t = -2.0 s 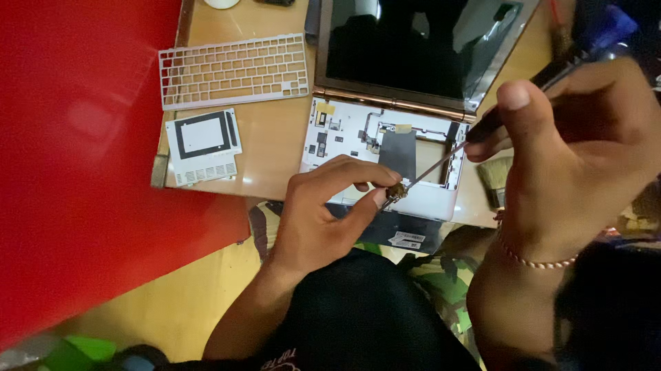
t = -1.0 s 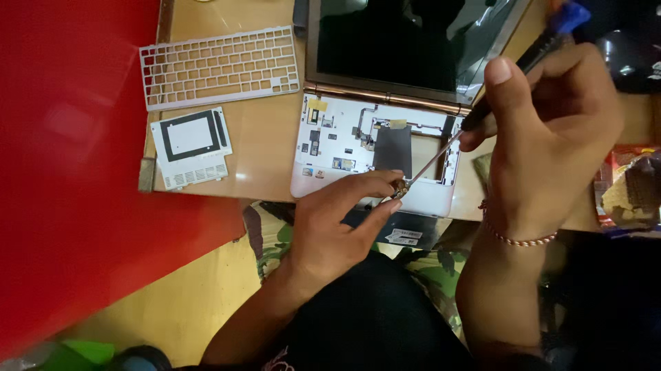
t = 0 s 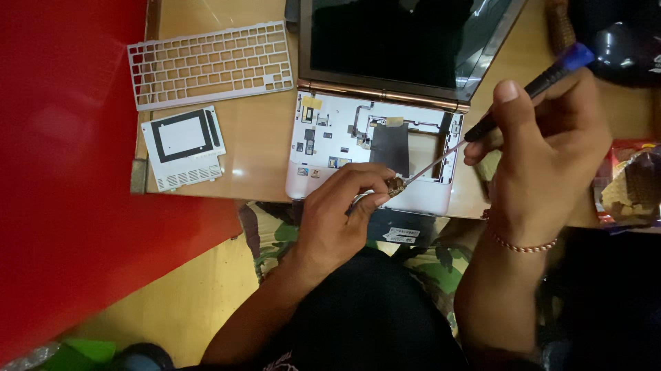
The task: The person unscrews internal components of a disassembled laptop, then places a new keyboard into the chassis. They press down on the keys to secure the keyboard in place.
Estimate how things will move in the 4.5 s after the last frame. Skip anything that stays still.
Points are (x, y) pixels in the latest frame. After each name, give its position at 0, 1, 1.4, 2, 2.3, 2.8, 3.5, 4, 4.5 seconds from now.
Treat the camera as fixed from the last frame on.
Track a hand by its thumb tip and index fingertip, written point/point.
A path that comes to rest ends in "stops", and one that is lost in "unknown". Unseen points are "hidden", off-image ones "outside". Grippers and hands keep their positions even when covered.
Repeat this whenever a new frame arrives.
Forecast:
long black screwdriver with blue cap: (483, 126) (552, 210) (525, 211) (502, 202) (502, 205) (498, 190) (369, 87) (361, 87) (382, 93)
left hand: (381, 196)/(385, 197) (337, 196)/(341, 186) (344, 197)/(343, 189) (348, 198)/(351, 190) (347, 199)/(350, 194) (344, 198)/(349, 174) (278, 158)/(284, 151) (278, 157)/(283, 151) (297, 153)/(296, 143)
right hand: (505, 83)/(522, 105) (612, 191)/(611, 199) (604, 211)/(598, 199) (613, 215)/(580, 206) (608, 211)/(577, 214) (598, 207)/(583, 182) (376, 69)/(399, 72) (364, 67)/(390, 72) (397, 67)/(434, 49)

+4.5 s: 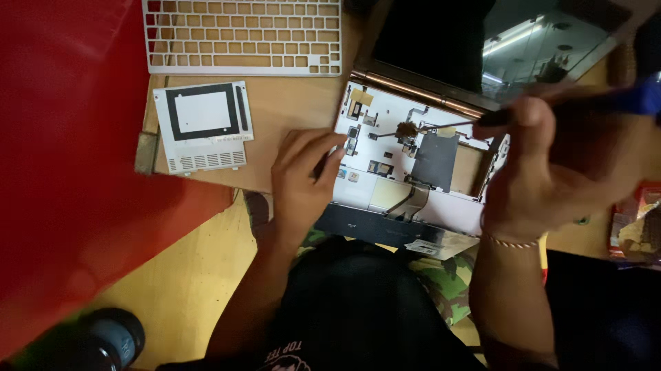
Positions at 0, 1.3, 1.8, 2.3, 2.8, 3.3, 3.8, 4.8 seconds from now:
long black screwdriver with blue cap: (496, 118) (550, 164) (547, 169) (489, 104) (471, 102) (455, 105) (479, 115) (504, 118)
left hand: (343, 153)/(345, 141) (374, 169)/(380, 163) (379, 168)/(386, 160) (353, 149)/(357, 133) (355, 150)/(358, 133) (355, 148)/(360, 135) (363, 142)/(369, 127) (379, 157)/(379, 154)
right hand: (532, 94)/(586, 82) outside/(613, 158) outside/(619, 167) (521, 80)/(582, 63) (496, 82)/(520, 86) (453, 89)/(490, 94) (502, 93)/(531, 99) (507, 107)/(535, 95)

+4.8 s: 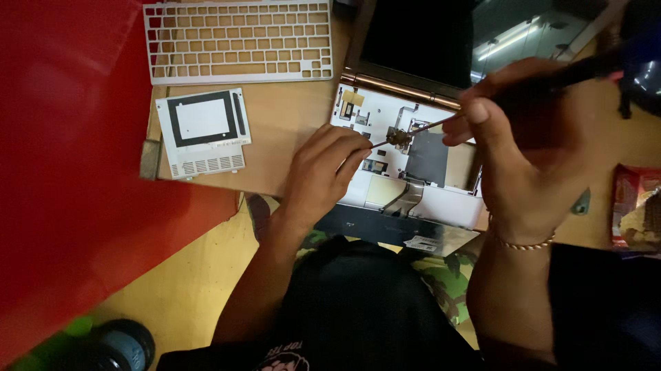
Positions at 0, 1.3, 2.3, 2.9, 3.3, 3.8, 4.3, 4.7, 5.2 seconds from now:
long black screwdriver with blue cap: (480, 107) (456, 99) (443, 123) (434, 93) (388, 71) hidden hidden hidden hidden
left hand: (368, 154)/(368, 151) (363, 154)/(366, 141) (376, 145)/(369, 117) (396, 132)/(441, 101) (394, 119)/(408, 111) (436, 98)/(403, 108) (424, 102)/(416, 102) (418, 97)/(399, 106) (404, 90)/(394, 104)
right hand: (475, 94)/(502, 83) (442, 85)/(456, 88) (402, 94)/(424, 116) (488, 71)/(498, 84) (410, 116)/(450, 95) (448, 90)/(445, 71) (434, 78)/(440, 70) (424, 76)/(450, 70) (423, 63)/(456, 62)

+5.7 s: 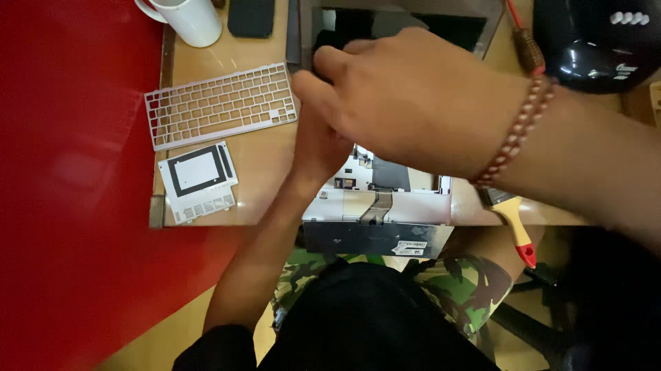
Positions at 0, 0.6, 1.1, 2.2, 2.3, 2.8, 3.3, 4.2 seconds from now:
yellow paintbrush with red tip: (505, 206) (505, 206) (505, 206) (505, 206) (505, 206) (532, 205) (430, 165) (454, 158)
left hand: (356, 114)/(350, 123) (339, 119)/(336, 96) (290, 86)/(284, 104) (266, 191)/(267, 186) (269, 197)/(272, 191) (337, 282)/(328, 232) (337, 254)/(349, 238) (335, 278)/(338, 246)
right hand: (354, 120)/(340, 99) (297, 102)/(316, 105) (291, 150)/(301, 147) (553, 175)/(560, 188) (553, 173)/(562, 181) (541, 252)/(541, 210) (405, 171)/(406, 167) (479, 210)/(469, 195)

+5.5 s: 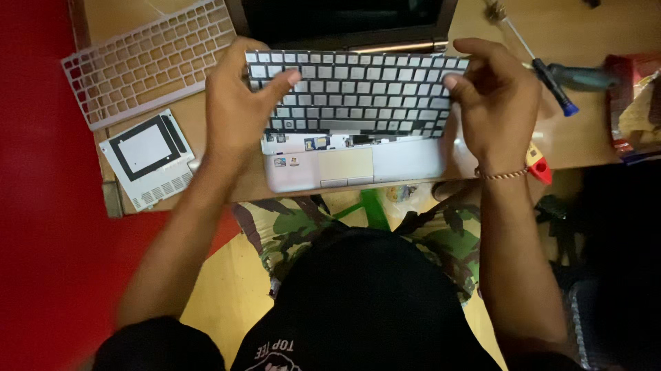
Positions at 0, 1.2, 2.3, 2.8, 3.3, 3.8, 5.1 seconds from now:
yellow paintbrush with red tip: (531, 156) (462, 61) (366, 142) (558, 83) (541, 121) (528, 148) (369, 119)
laptop keyboard with white keys: (354, 93) (327, 83) (339, 89) (346, 89) (341, 99) (350, 104) (345, 101)
left hand: (296, 76)/(270, 67) (209, 74)/(289, 45) (231, 96)/(277, 60) (264, 111)/(276, 73) (295, 124)/(285, 97) (298, 123)/(293, 85) (206, 88)/(277, 66)
right hand: (447, 84)/(457, 48) (471, 123)/(470, 108) (396, 163)/(400, 164) (548, 137)/(577, 107) (654, 172)/outside (519, 140)/(538, 141) (389, 107)/(398, 116)

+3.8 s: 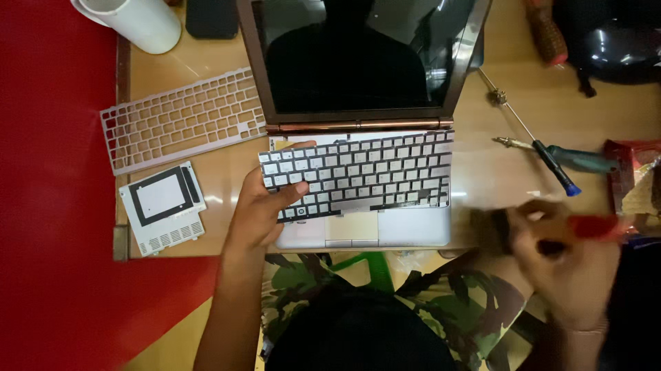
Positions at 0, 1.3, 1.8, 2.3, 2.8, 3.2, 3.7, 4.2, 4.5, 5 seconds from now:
yellow paintbrush with red tip: (532, 230) (376, 188) (362, 156) (384, 221) (429, 111) (442, 106) (457, 147) (452, 154) (435, 118) (439, 50)
laptop keyboard with white keys: (358, 176) (355, 175) (341, 188) (356, 185) (368, 267) (369, 270) (370, 261) (371, 262) (371, 259) (365, 262)
left hand: (308, 191)/(307, 154) (226, 158)/(293, 137) (208, 167)/(280, 130) (260, 169)/(295, 144) (296, 289)/(310, 260) (299, 296)/(316, 270) (301, 290)/(320, 261) (304, 285)/(322, 255) stops
right hand: (523, 221)/(542, 223) (395, 179)/(404, 189) (345, 186)/(366, 175) (412, 229)/(412, 218) (447, 119)/(455, 98) (438, 103)/(442, 96) (468, 130)/(474, 138) (469, 128)/(468, 128) (426, 104)/(440, 111) (434, 89)/(476, 74)

